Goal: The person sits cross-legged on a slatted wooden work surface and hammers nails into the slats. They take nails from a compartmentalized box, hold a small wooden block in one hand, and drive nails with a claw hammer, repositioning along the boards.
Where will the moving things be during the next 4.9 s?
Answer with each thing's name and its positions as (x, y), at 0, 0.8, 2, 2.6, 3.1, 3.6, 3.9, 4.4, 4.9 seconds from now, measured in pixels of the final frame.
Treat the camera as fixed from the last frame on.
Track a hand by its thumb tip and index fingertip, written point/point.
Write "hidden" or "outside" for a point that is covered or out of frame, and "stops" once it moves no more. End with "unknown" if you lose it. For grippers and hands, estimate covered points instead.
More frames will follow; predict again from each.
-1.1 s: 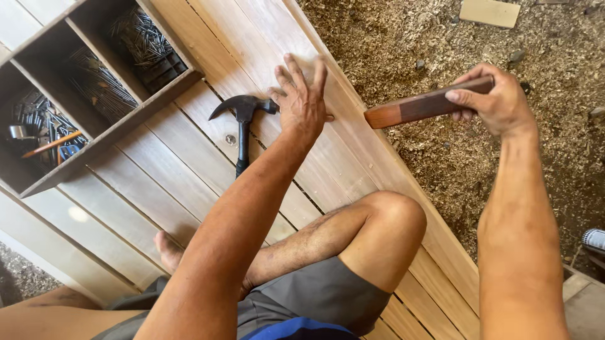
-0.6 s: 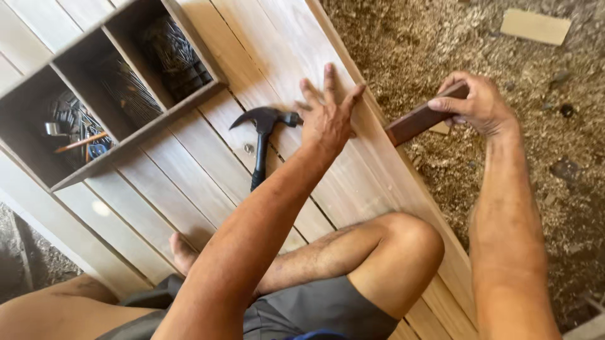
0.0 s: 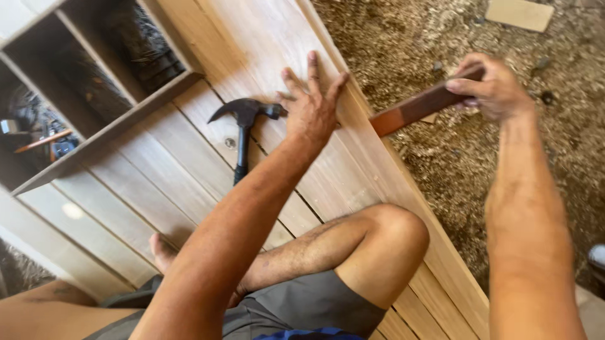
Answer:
dark reddish-brown wooden block: (425, 102) (405, 131) (379, 135) (421, 141) (529, 145) (441, 195) (378, 143) (254, 140) (128, 156)
left hand: (339, 126)/(347, 73) (329, 108)/(349, 70) (352, 107)/(357, 74) (346, 119)/(318, 49) (345, 123)/(316, 54) (347, 120)/(329, 63) (305, 111)/(301, 75) (196, 150)/(191, 145) (61, 52)/(58, 45)
right hand: (448, 84)/(454, 78) (410, 122)/(435, 115) (405, 144)/(423, 148) (404, 144)/(431, 145) (510, 139)/(544, 146) (427, 182)/(456, 184) (414, 137)/(420, 149) (287, 125)/(293, 120) (248, 149)/(277, 151)

